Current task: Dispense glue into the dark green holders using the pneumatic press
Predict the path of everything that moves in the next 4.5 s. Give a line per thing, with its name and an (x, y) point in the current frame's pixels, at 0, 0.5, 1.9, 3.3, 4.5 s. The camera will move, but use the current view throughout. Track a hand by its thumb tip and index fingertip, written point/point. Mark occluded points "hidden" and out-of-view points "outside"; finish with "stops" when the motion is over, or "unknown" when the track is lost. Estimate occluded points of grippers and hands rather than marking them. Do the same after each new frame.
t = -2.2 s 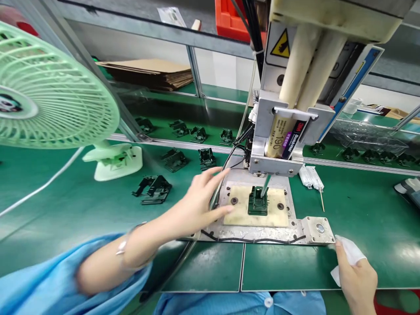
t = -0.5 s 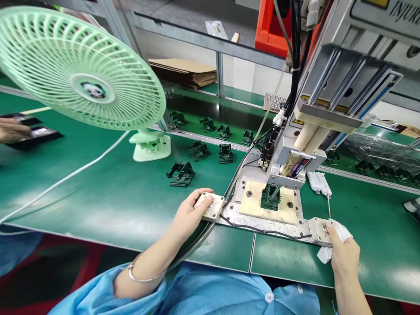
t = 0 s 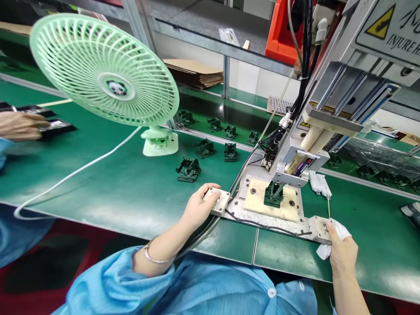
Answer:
dark green plastic holder: (274, 195) (274, 195) (274, 195) (278, 250) (283, 240)
white wiping cloth: (335, 236) (335, 237) (338, 239) (351, 262) (296, 270)
left hand: (220, 192)/(220, 191) (222, 192)/(220, 191) (222, 194)/(220, 190) (272, 279)/(281, 229) (279, 273)/(283, 223)
right hand: (325, 222)/(331, 236) (326, 220)/(329, 227) (328, 222)/(332, 225) (336, 251)/(343, 247) (284, 263)/(284, 270)

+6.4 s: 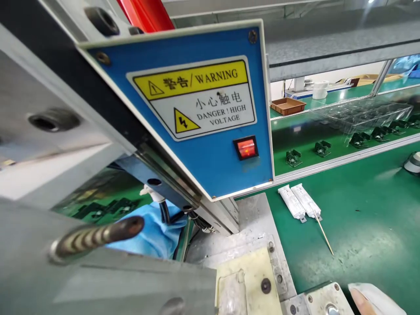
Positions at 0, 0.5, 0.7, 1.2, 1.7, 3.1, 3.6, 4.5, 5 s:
dark green plastic holder: hidden hidden hidden outside (232, 298) (232, 305) stops
white wiping cloth: hidden hidden (373, 311) (376, 305) (377, 304) (361, 307) (382, 295) (375, 297) (374, 295)

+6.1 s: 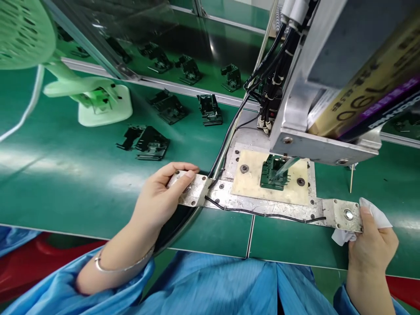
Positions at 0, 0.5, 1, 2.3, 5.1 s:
dark green plastic holder: (274, 173) (274, 173) (269, 218) (261, 298) hidden
white wiping cloth: (365, 219) (363, 219) (363, 219) hidden (357, 227)
left hand: (194, 173)/(192, 171) (270, 191)/(266, 151) (284, 204)/(263, 210) outside/(250, 295) (241, 164)/(243, 156)

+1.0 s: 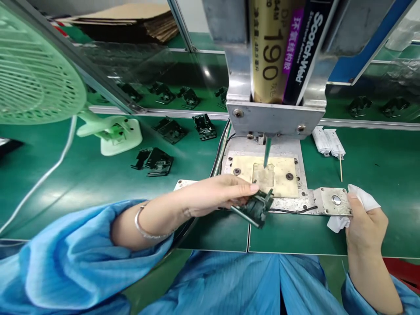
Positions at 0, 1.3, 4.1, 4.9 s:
dark green plastic holder: (256, 208) (239, 261) hidden hidden
dark green plastic holder: hidden hidden (213, 157) (261, 171)
white wiping cloth: (356, 204) hidden (354, 214) (356, 213)
left hand: (263, 193)/(249, 202) outside/(219, 246) (223, 165)/(227, 159) (263, 183)/(260, 161)

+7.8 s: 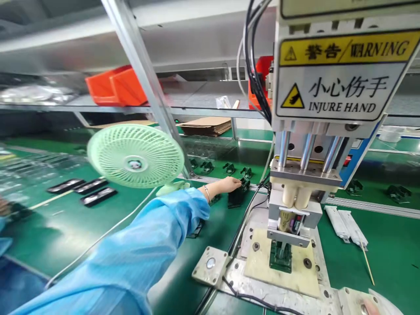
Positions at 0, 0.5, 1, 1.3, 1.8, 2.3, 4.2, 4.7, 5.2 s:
dark green plastic holder: (281, 255) (281, 255) (281, 255) (281, 255) (281, 255) (283, 249) outside outside outside
dark green plastic holder: (237, 195) (210, 210) stops
dark green plastic holder: (247, 174) (219, 193) stops
white wiping cloth: hidden hidden outside outside outside outside (400, 271) outside outside
thin wooden swab stick: (367, 263) (367, 263) (367, 263) (367, 263) (367, 263) (367, 263) (373, 242) outside outside
left hand: (242, 185)/(241, 183) (220, 194)/(220, 189) (226, 252)/(229, 253) (228, 252)/(227, 254) (231, 252)/(229, 246) (286, 264)/(283, 237) outside/(258, 272) outside outside/(299, 312)

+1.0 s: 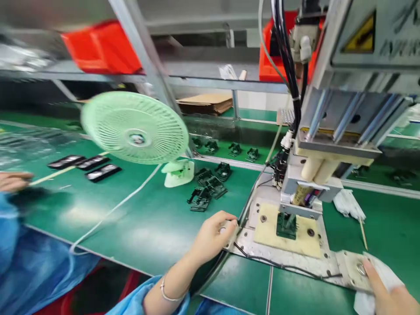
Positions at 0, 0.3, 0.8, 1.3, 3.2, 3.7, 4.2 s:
dark green plastic holder: (286, 226) (286, 226) (286, 226) (288, 221) (278, 275) outside outside
white wiping cloth: (379, 282) (381, 285) (384, 288) (384, 288) (391, 240) outside outside
thin wooden swab stick: (363, 234) (363, 234) (363, 234) (363, 234) (369, 217) outside outside
left hand: (236, 222)/(238, 223) (237, 222)/(235, 224) (240, 222)/(237, 217) (293, 233)/(288, 211) (268, 303)/(274, 236) outside/(322, 275) outside/(316, 266)
right hand: (360, 262)/(370, 285) (365, 260)/(369, 268) (367, 261)/(374, 268) (367, 263)/(373, 267) (365, 229)/(372, 244) outside outside

